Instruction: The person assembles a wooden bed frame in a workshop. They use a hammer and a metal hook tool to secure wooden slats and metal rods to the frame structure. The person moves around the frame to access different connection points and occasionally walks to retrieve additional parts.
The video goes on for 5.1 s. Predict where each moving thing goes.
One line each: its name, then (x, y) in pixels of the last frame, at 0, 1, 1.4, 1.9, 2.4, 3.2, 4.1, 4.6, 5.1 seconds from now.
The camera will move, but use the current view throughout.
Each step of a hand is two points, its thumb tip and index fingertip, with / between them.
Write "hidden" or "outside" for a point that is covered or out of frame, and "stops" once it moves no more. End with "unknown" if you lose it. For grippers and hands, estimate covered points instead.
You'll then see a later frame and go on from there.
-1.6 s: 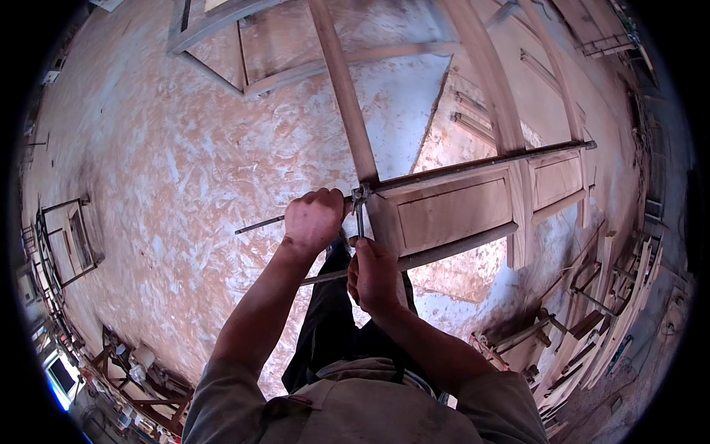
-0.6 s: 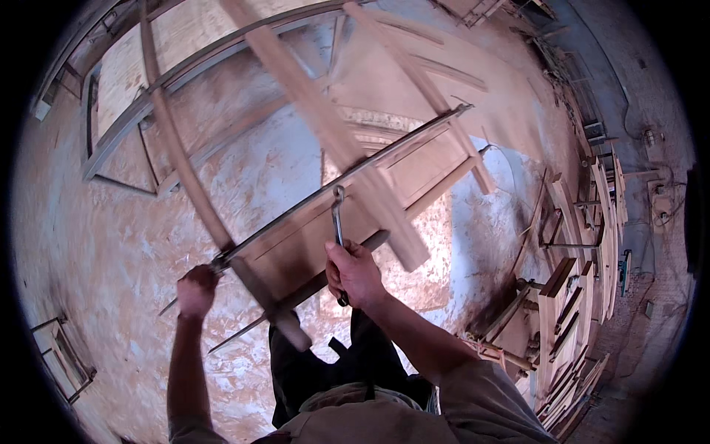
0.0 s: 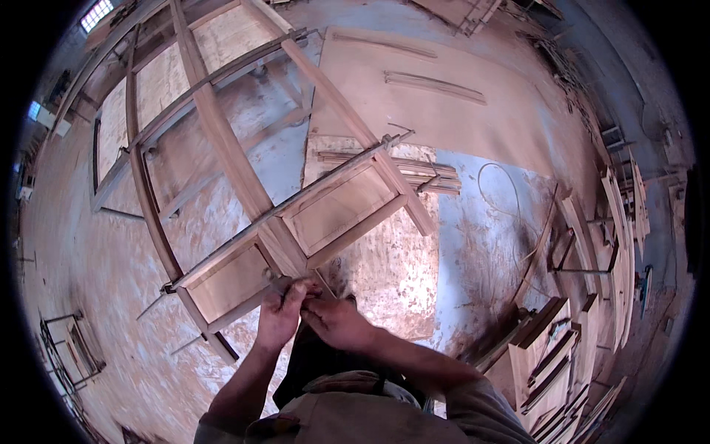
metal ring wrench: (322, 282) (309, 204) (314, 203) stops
long metal bar clamp: (277, 209) (302, 189) (284, 200) (277, 214) (290, 202) (303, 180) (288, 206) (289, 204) (306, 178)
left hand: (300, 287)/(307, 278) (320, 193)/(318, 191) (327, 192)/(323, 186) (330, 193)/(324, 189) (329, 194)/(325, 189) (323, 195)/(322, 189) (328, 196)/(324, 186) (328, 195)/(326, 186) (322, 194)/(322, 185)
right hand: (304, 318)/(306, 309) (391, 122)/(396, 133) (413, 139)/(410, 136) (417, 124)/(414, 131) (418, 144)/(411, 142) (418, 139)/(409, 130) (416, 150)/(406, 145) (410, 137)/(414, 149) (420, 149)/(415, 139)

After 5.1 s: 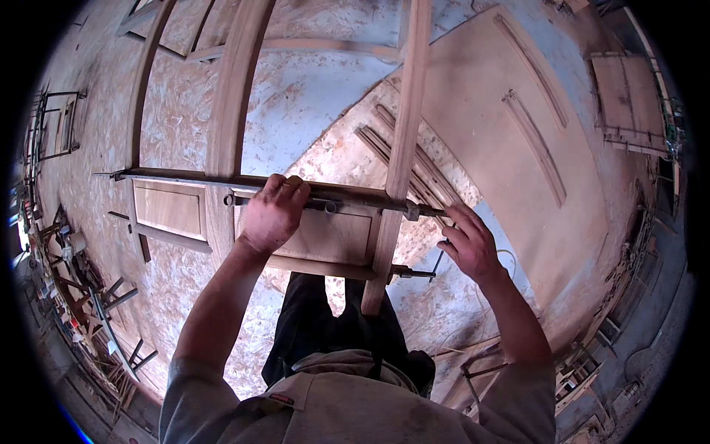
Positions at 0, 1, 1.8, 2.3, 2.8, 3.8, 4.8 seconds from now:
metal ring wrench: (280, 202) (286, 205) (290, 203) (291, 201) (289, 206) (299, 204) (299, 201)
long metal bar clamp: (275, 184) (257, 183) (260, 180) (259, 180) (271, 185) (259, 182) (261, 178)
left hand: (296, 199)/(304, 188) (310, 204)/(311, 190) (314, 204)/(315, 189) (314, 204)/(317, 188) (306, 204)/(316, 186) (325, 206)/(322, 190) (322, 205)/(323, 188)
right hand: (443, 243)/(450, 230) (452, 218)/(451, 207) (470, 194)/(455, 214) (452, 239)/(455, 222) (452, 199)/(459, 210) (466, 200)/(458, 188) (470, 197)/(464, 204)

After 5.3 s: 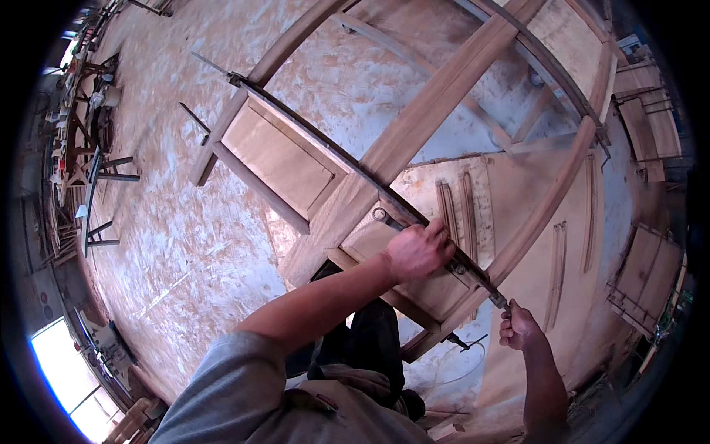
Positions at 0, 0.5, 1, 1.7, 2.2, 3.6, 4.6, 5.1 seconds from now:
long metal bar clamp: (383, 191) (374, 189) (368, 193) (383, 194) (382, 185) (376, 195) (375, 216) (364, 221)
left hand: (438, 257)/(442, 245) (432, 253)/(441, 240) (434, 253)/(442, 240) (440, 258)/(444, 246) (445, 257)/(445, 247) (440, 261)/(445, 246) (423, 242)/(443, 237) (419, 245)/(444, 238)
right hand: (515, 299)/(506, 314) (502, 322)/(505, 315) (518, 312)/(515, 301) (532, 288)/(518, 294) (528, 282)/(522, 291) (511, 297)/(515, 299) (494, 308)/(508, 296) (521, 312)/(511, 305)

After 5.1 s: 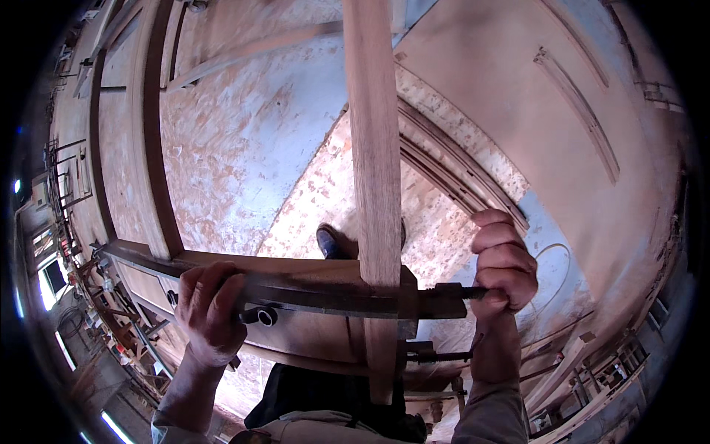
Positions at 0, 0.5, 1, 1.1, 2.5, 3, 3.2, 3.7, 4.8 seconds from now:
metal ring wrench: (216, 309) (224, 301) (175, 329) (186, 334) (306, 393) (474, 376) (410, 393) (223, 368) (193, 351)
long metal bar clamp: (222, 283) (255, 259) (259, 215) (252, 214) (226, 217) stops
left hand: (235, 298)/(240, 276) (246, 290)/(250, 272) (180, 330)/(182, 328) (191, 333)/(198, 335) (286, 417)/(300, 382) (223, 347)/(229, 327) (227, 347)/(237, 326) (241, 348)/(245, 325) (243, 352)/(248, 338)
right hand: (497, 308)/(490, 277) (496, 242)/(490, 270) (517, 230)/(494, 231) (520, 230)/(498, 227) (321, 408)/(316, 392) (468, 380)/(464, 377) (406, 400)/(399, 395) (223, 371)/(230, 381) (187, 351)/(197, 352)

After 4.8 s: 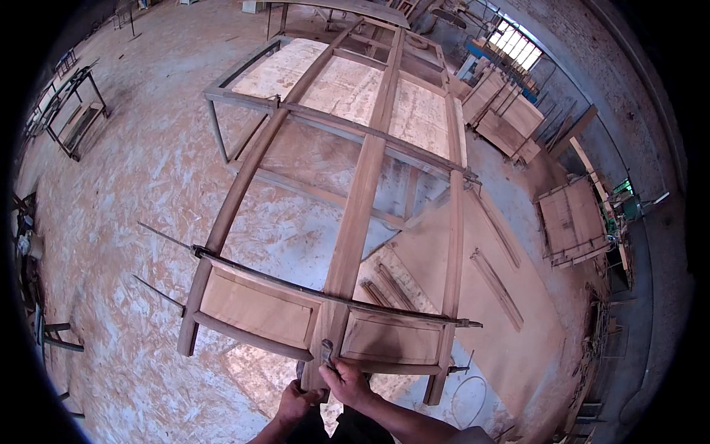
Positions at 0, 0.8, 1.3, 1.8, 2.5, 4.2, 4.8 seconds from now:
metal ring wrench: (328, 366) (332, 363) (350, 375) (372, 365) (146, 320) (51, 262) (57, 303)
left hand: (322, 391)/(319, 385) (317, 391)/(312, 384) (318, 387)/(315, 379) (309, 390)/(297, 374) (132, 416)/(134, 419) (47, 331)/(52, 334) (62, 322)/(65, 309)
right hand: (322, 366)/(326, 369) (318, 357)/(321, 372) (341, 380)/(345, 390) (364, 375)/(365, 366) (138, 326)/(152, 328) (46, 272)/(51, 273) (50, 299)/(53, 305)

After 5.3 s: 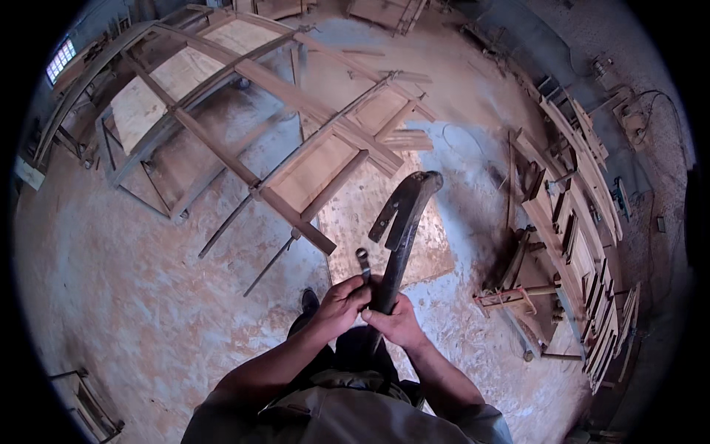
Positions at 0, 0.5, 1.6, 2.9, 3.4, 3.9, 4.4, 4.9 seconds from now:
metal ring wrench: (365, 277) (362, 202) (375, 183) (378, 179) (384, 188) (248, 344) (150, 364) hidden
black-handled claw hammer: (396, 258) (432, 137) (392, 130) (386, 128) (409, 144) (342, 199) (139, 254) (80, 200)
left hand: (371, 291)/(380, 281) (377, 199)/(371, 202) (388, 176)/(382, 180) (387, 170)/(382, 175) (388, 186)/(382, 196) (256, 339)/(258, 338) (155, 364)/(159, 363) (146, 377)/(150, 382)
right hand: (363, 313)/(361, 301) (430, 201)/(433, 200) (414, 167)/(415, 165) (400, 162)/(404, 165) (421, 176)/(428, 183) (360, 213)/(367, 219) (202, 266)/(213, 269) (129, 223)/(139, 225)

